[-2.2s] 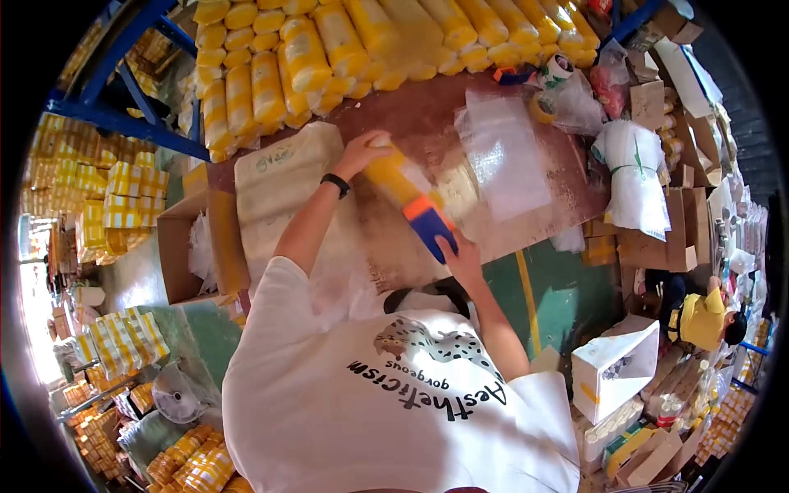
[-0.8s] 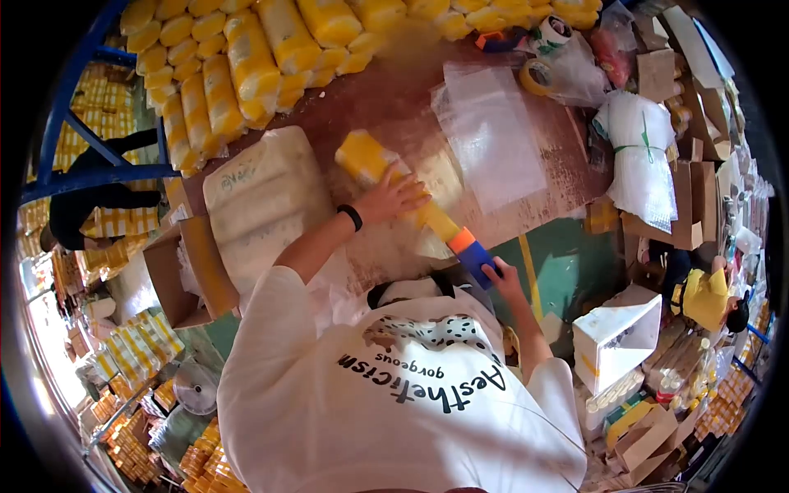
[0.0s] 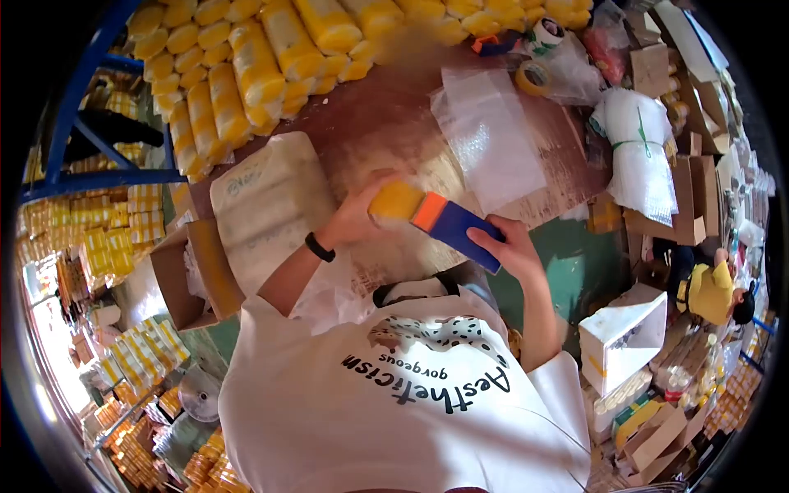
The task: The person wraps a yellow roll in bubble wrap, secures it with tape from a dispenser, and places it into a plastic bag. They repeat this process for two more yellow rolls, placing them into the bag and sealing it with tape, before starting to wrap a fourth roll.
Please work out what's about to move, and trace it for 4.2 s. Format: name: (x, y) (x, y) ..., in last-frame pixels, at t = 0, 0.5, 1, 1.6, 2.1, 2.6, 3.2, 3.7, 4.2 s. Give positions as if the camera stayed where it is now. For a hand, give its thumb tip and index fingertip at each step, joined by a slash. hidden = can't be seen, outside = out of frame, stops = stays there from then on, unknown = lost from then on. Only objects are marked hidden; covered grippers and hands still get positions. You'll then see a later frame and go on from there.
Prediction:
yellow taped bubble-wrapped roll: (393, 205) (396, 204) (378, 189) (375, 178) (402, 202) (383, 196) (378, 193) (381, 188) (384, 183)
blue and orange tape dispenser: (456, 229) (465, 244) (450, 217) (409, 184) (464, 258) (444, 272) (432, 263) (443, 271) (505, 282)
left hand: (396, 229)/(401, 173) (392, 229)/(398, 187) (371, 209)/(374, 164) (360, 150)/(356, 139) (381, 167)/(378, 154) (424, 231)/(424, 223) (420, 232)/(416, 227) (425, 228)/(422, 225) (419, 248)/(436, 238)
right hand: (471, 232)/(482, 239) (477, 251)/(489, 256) (464, 223)/(474, 224) (416, 177)/(430, 186) (471, 262)/(478, 269) (454, 281)/(460, 286) (438, 264)/(449, 273) (455, 269)/(463, 274) (521, 283)/(515, 295)

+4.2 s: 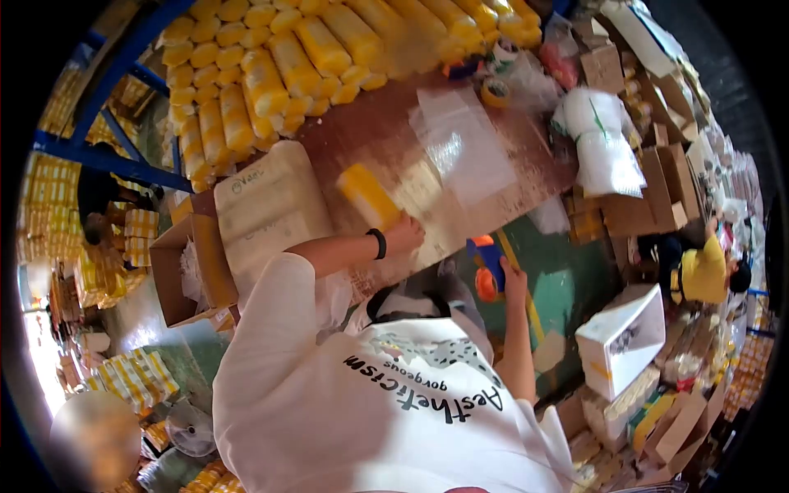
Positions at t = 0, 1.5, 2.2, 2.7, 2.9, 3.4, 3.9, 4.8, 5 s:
yellow taped bubble-wrapped roll: (371, 198) (225, 108) (239, 105) stops
blue and orange tape dispenser: (488, 265) (464, 188) (505, 170) (533, 151) stops
large plastic bag of cream rolls: (271, 212) (271, 212) (271, 212) (271, 212) (271, 212) (271, 212) (274, 223) (305, 184) (304, 186)
cream cylindrical roll: hidden hidden hidden hidden hidden hidden (292, 262) (339, 166) (333, 164)
left hand: (404, 241)/(420, 231) (224, 120)/(207, 128) (400, 145)/(395, 139) (440, 133)/(435, 130) (427, 122)/(413, 114) (243, 308)/(233, 315) (240, 251)/(234, 264) (291, 181)/(273, 171) (315, 175)/(306, 161)
right hand: (503, 257)/(499, 272) (471, 170)/(474, 186) (503, 176)/(509, 176) (532, 164)/(537, 149) (545, 165)/(546, 156) (446, 223)/(440, 217) (324, 260)/(323, 249) (367, 172)/(360, 163) (334, 170)/(342, 159)

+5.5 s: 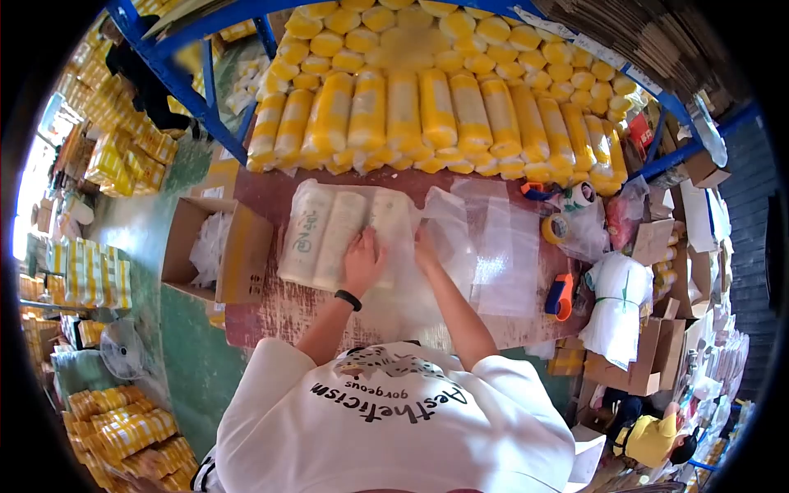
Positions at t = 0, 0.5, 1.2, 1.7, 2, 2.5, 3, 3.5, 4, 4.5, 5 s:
large plastic bag of cream rolls: (355, 238) (346, 232) (346, 242) (360, 247) (358, 245) (322, 257) stops
cream cylindrical roll: (394, 237) (393, 228) (454, 259) (558, 269) (580, 355) (571, 379) (584, 378) (587, 365) (573, 359) (575, 375) (563, 364)
clear bubble wrap pouch: (503, 253) (503, 253) (503, 253) (503, 253) (503, 253) (503, 253) (496, 251) (451, 290) (495, 260) (485, 282) (461, 273)
stack of clear bubble wrap pouches: (499, 248) (499, 248) (499, 248) (499, 248) (499, 248) (499, 248) (499, 248) (499, 248) (509, 276) (513, 287) (518, 289)
left hand: (383, 247)/(373, 230) (362, 250)/(363, 236) (368, 258)/(363, 237) (421, 282)/(428, 269) (415, 282)/(411, 282) (349, 311)/(348, 311) (477, 279)/(482, 272) (442, 243)/(436, 240) (487, 301)/(495, 282) (487, 273)/(488, 272) (507, 276)/(501, 270)
right hand: (411, 236)/(415, 227) (374, 236)/(390, 213) (447, 272)/(453, 258) (547, 304)/(546, 253) (581, 389)/(575, 338) (574, 407)/(564, 365) (594, 398)/(578, 365) (599, 380)/(580, 353) (586, 374)/(563, 353) (582, 391)/(565, 370) (572, 378)/(551, 361)

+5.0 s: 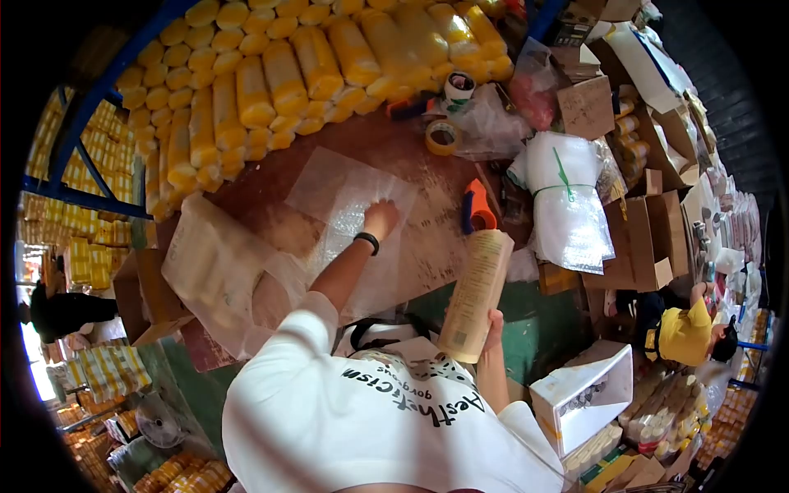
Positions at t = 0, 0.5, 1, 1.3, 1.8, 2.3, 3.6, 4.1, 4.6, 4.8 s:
cream cylindrical roll: (476, 296) (424, 281) (416, 286) (415, 283) (405, 273) (386, 249) (351, 239) (339, 239) (413, 228) (421, 232)
clear bubble wrap pouch: (351, 228) (363, 242) (361, 235) (380, 238) (371, 249) (383, 271) (352, 251) (327, 241) (390, 250) (406, 248)
stack of clear bubble wrap pouches: (354, 226) (371, 202) stops
left hand: (395, 212)/(387, 208) (399, 238)/(385, 236) (386, 235)/(387, 233) (408, 270)/(412, 264) (395, 284)/(395, 285) (354, 223)/(357, 233) (304, 215)/(296, 209) (309, 221)/(311, 218) (376, 224)/(389, 182) (424, 202)/(451, 183)
right hand: (494, 311)/(460, 296) (444, 286)/(419, 283) (421, 294)/(415, 281) (422, 282)/(410, 279) (423, 274)/(405, 278) (416, 244)/(428, 247) (377, 207)/(383, 174) (321, 230)/(321, 220) (463, 250)/(460, 244) (467, 244)/(462, 235)

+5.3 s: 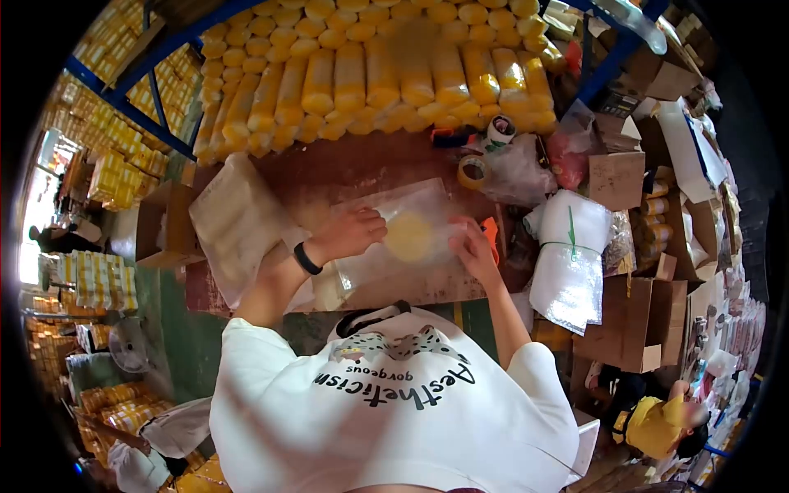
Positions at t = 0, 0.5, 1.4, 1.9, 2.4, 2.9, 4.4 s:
blue and orange tape dispenser: (489, 237) (489, 237) (489, 237) (489, 237) (489, 237) (489, 237) (431, 296)
cream cylindrical roll: (408, 235) (397, 253) (370, 264) (369, 256) (384, 255) (388, 254) (381, 254)
clear bubble wrap pouch: (401, 244) (388, 259) (373, 264) (373, 259) (385, 257) (389, 254) (381, 256)
left hand: (377, 241)/(375, 237) (424, 232)/(426, 223) (339, 250)/(334, 254) (337, 235)/(339, 236) (373, 251)/(374, 237) (364, 277)/(370, 271) (402, 255)/(414, 252)
right hand: (450, 241)/(450, 230) (440, 228)/(439, 221) (418, 247)/(418, 244) (419, 245)/(418, 238) (423, 238)/(423, 235) (432, 282)/(425, 268) (433, 315)/(435, 312)

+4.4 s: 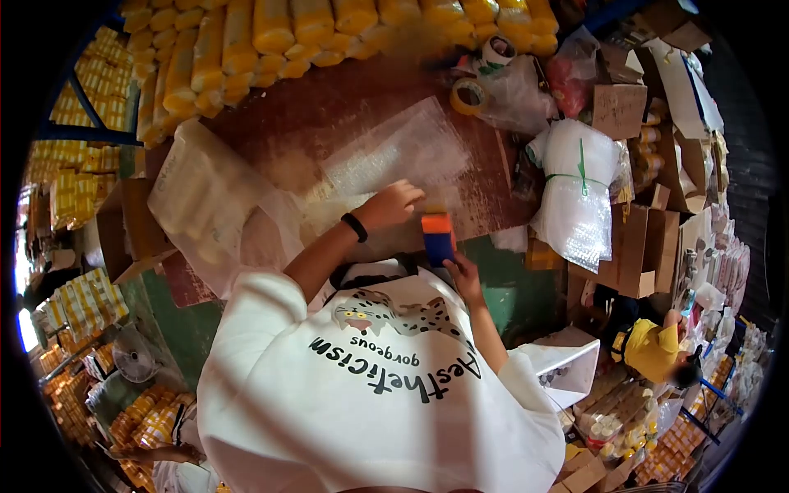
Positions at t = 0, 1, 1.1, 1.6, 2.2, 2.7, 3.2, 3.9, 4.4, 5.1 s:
blue and orange tape dispenser: (438, 239) (438, 238) (440, 243) (475, 217) (468, 213) (494, 220) (534, 209) (489, 200) (459, 198) (483, 130)
cream cylindrical roll: (382, 222) (382, 222) (382, 222) (382, 222) (382, 222) (382, 222) (391, 206) (387, 216) (376, 218) (375, 218)
clear bubble wrap pouch: (380, 222) (380, 222) (380, 222) (380, 222) (380, 222) (380, 222) (391, 210) (385, 219) (375, 222) (373, 221)
left hand: (407, 204)/(420, 198) (429, 203)/(428, 202) (432, 208)/(429, 209) (457, 129)/(452, 134) (442, 151)/(435, 129) (448, 136)/(443, 146) (411, 208)/(414, 178) (398, 227)/(417, 210) (401, 230)/(416, 211) (417, 231)/(427, 214)
right hand: (445, 261)/(446, 257) (449, 258)/(446, 254) (452, 265)/(448, 261) (496, 233)/(487, 234) (489, 221)/(481, 217) (522, 224)/(511, 218) (566, 206)/(554, 206) (512, 189)/(502, 190) (475, 188)/(470, 190) (512, 128)/(503, 129)

